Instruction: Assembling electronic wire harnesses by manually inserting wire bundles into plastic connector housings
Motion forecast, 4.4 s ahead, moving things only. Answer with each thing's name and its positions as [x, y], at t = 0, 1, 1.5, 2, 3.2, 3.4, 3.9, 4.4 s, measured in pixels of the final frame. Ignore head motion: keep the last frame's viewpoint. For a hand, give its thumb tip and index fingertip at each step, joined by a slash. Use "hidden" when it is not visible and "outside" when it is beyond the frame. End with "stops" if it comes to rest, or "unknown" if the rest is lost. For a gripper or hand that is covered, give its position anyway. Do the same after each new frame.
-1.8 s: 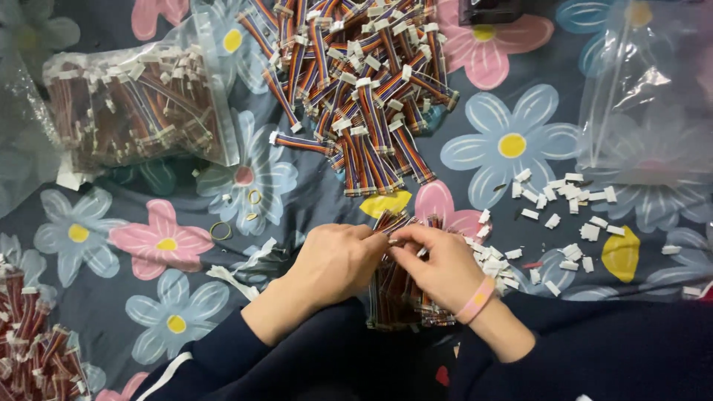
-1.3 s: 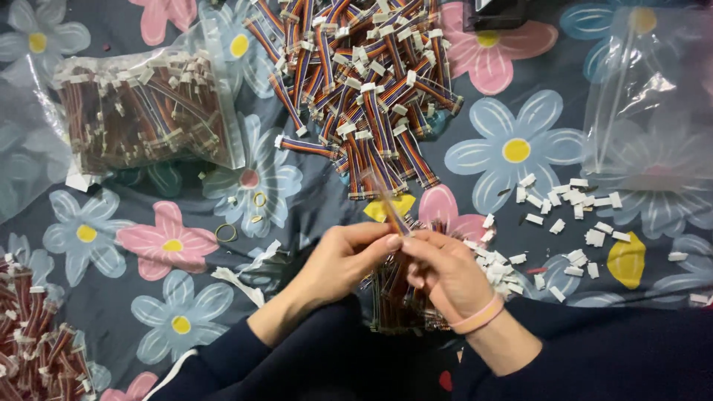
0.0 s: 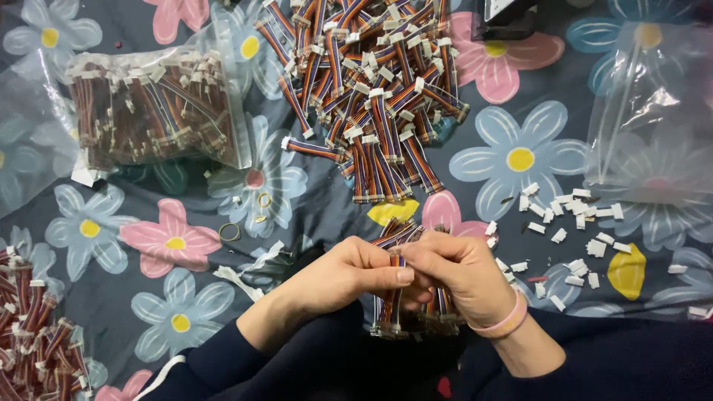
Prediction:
multicolored ribbon cable: [394, 287] [404, 252] [402, 258] [400, 270] [396, 280] [396, 276] [396, 275] [397, 270]
white connector housing: hidden hidden [416, 249] [412, 259] [417, 267] [414, 267] [413, 268] [406, 265]
left hand: [408, 278]/[407, 297] [411, 251]/[411, 263] [406, 258]/[415, 263] [406, 273]/[412, 279] [405, 283]/[406, 288] [405, 285]/[403, 290] [403, 283]/[398, 289] [401, 275]/[400, 282]
right hand: [407, 253]/[411, 277] [418, 237]/[407, 238] [421, 253]/[408, 234] [418, 257]/[403, 253] [421, 269]/[413, 258] [420, 269]/[412, 258] [415, 271]/[411, 260] [405, 271]/[405, 260]

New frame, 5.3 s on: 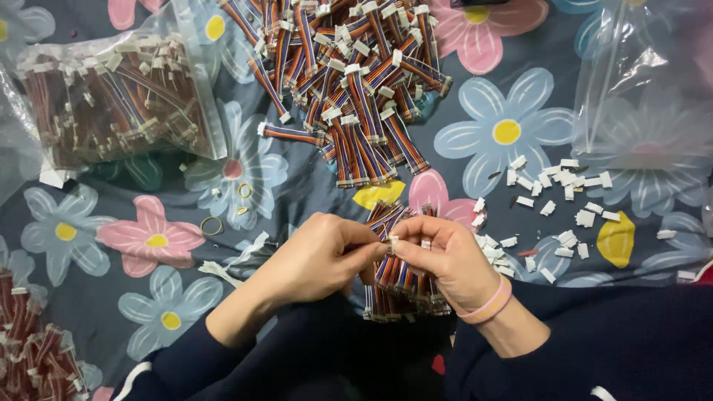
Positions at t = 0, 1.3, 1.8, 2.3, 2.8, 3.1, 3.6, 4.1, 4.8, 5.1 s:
handful of white connector housings: [566, 183] [566, 183] [579, 172] [573, 167] [580, 160] [571, 158] [606, 216] [494, 259] [495, 262] [469, 269]
left hand: [379, 250]/[379, 267] [357, 197]/[357, 168] [374, 214]/[381, 204] [376, 234]/[381, 232] [362, 257]/[370, 257] [375, 262]/[383, 264] [380, 254]/[376, 260] [386, 262]/[369, 242] [407, 272]/[381, 277] [395, 271]/[376, 274]
right hand: [391, 245]/[390, 236] [589, 184]/[605, 163] [535, 167]/[601, 151] [526, 154]/[540, 151] [531, 140]/[536, 145] [540, 136]/[539, 141] [605, 166]/[601, 172] [466, 217]/[457, 247] [466, 209]/[466, 247] [438, 239]/[426, 262]

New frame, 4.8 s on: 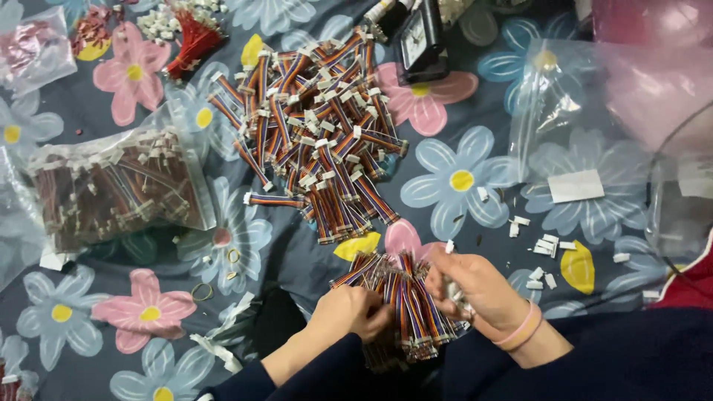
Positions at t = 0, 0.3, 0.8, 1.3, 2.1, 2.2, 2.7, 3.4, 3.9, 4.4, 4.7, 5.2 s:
handful of white connector housings: [457, 296] [443, 304] hidden hidden hidden hidden [421, 305] hidden hidden [418, 297] [416, 297] [425, 311]
multicolored ribbon cable: hidden hidden [381, 278] [378, 307] [379, 298] [385, 293] [370, 264] [383, 316] [406, 312] [396, 312] [391, 311] [399, 312]
left hand: [390, 315]/[367, 323] [379, 316]/[363, 320] [383, 293]/[377, 309] [373, 278]/[361, 298] [377, 285]/[382, 302] [357, 262]/[385, 264] [385, 290]/[398, 283] [399, 299]/[401, 310] [398, 289]/[397, 312] [391, 292]/[399, 311] [386, 292]/[396, 307] [384, 296]/[394, 312]
right hand: [432, 250]/[436, 285] [413, 280]/[405, 303] [394, 307]/[415, 324] [383, 324]/[394, 336] [396, 326]/[416, 338] [397, 326]/[420, 333] [389, 310]/[407, 324] [402, 276]/[391, 286] [402, 265]/[398, 280] [410, 269]/[386, 268] [408, 268]/[381, 262] [398, 277]/[380, 279]

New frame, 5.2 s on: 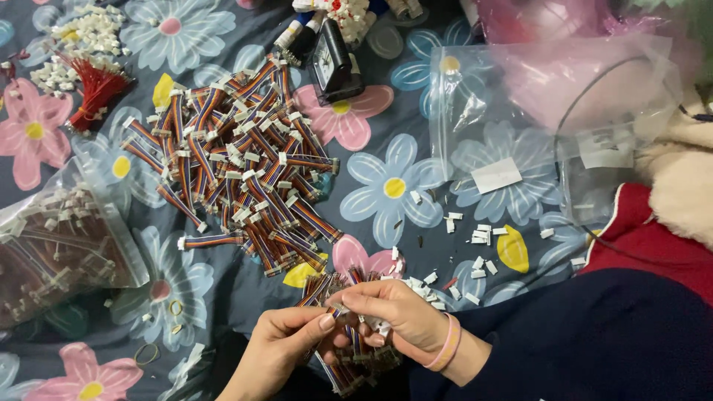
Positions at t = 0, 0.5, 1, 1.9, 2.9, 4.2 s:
handful of white connector housings: [379, 325] [382, 323] [383, 333] [374, 307] [379, 299] [381, 304]
multicolored ribbon cable: [350, 334] [347, 338] [346, 342] [351, 342] [332, 330] [327, 322]
left hand: [331, 322]/[345, 335] [330, 326]/[345, 341] [334, 335]/[350, 340] [342, 339]/[350, 352] [335, 333]/[337, 341] [327, 324]/[335, 341]
right hand: [344, 299]/[328, 304] [344, 307]/[338, 309] [342, 315]/[337, 316] [349, 319]/[338, 316] [357, 317]/[345, 301] [348, 311]/[345, 301]

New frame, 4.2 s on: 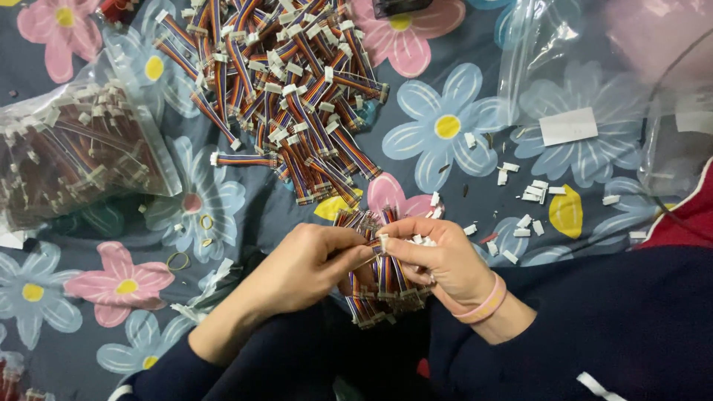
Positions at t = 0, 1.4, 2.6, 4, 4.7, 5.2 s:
handful of white connector housings: [422, 244] [426, 241] hidden [419, 241] [422, 242] [419, 260]
multicolored ribbon cable: [368, 252] [372, 236] [330, 144] stops
white connector housing: [383, 242] [388, 235] [362, 138] stops
multicolored ribbon cable: hidden hidden [343, 232] [372, 279] [342, 235] [383, 266]
left hand: [370, 253]/[375, 272] [368, 241]/[360, 242] [339, 252]/[328, 247] [390, 265]/[390, 287] [347, 211]/[359, 216] [373, 252]/[380, 263]
right hand: [387, 245]/[383, 236] [387, 238]/[384, 231] [390, 234]/[384, 243] [369, 240]/[366, 246] [409, 211]/[392, 208] [388, 230]/[370, 237]

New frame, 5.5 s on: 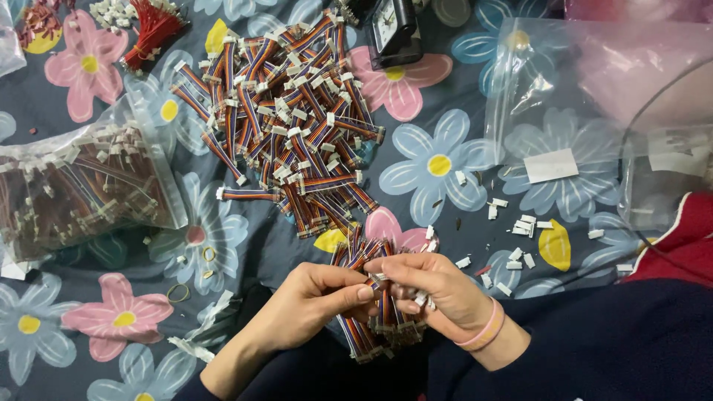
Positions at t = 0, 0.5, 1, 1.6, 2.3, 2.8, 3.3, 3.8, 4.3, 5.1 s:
handful of white connector housings: [421, 297] [418, 290] [414, 281] [411, 279] [404, 280] [407, 280] [408, 281] [407, 281] [407, 282] [412, 286]
multicolored ribbon cable: [379, 301] [371, 305] [334, 313] [337, 305] [356, 295] [351, 292] [351, 301] [358, 288] [360, 286] [360, 193]
white connector housing: [378, 276] [380, 281] [376, 287] [375, 289] [372, 282] [368, 279] [371, 288] [372, 280] [373, 277] [348, 164]
left hand: [370, 292]/[377, 307] [369, 305]/[366, 314] [364, 302]/[362, 314] [362, 300]/[360, 307] [365, 294]/[367, 305] [356, 296]/[355, 305] [358, 283]/[358, 312] [359, 292]/[360, 308] [363, 288]/[363, 306] [351, 264]/[347, 264]
right hand: [385, 267]/[366, 270] [383, 291]/[376, 276] [385, 291]/[376, 276] [377, 294]/[373, 282] [373, 291]/[372, 282] [373, 287]/[368, 274] [371, 292]/[368, 280] [369, 286]/[369, 276] [373, 284]/[372, 275] [381, 261]/[375, 273]

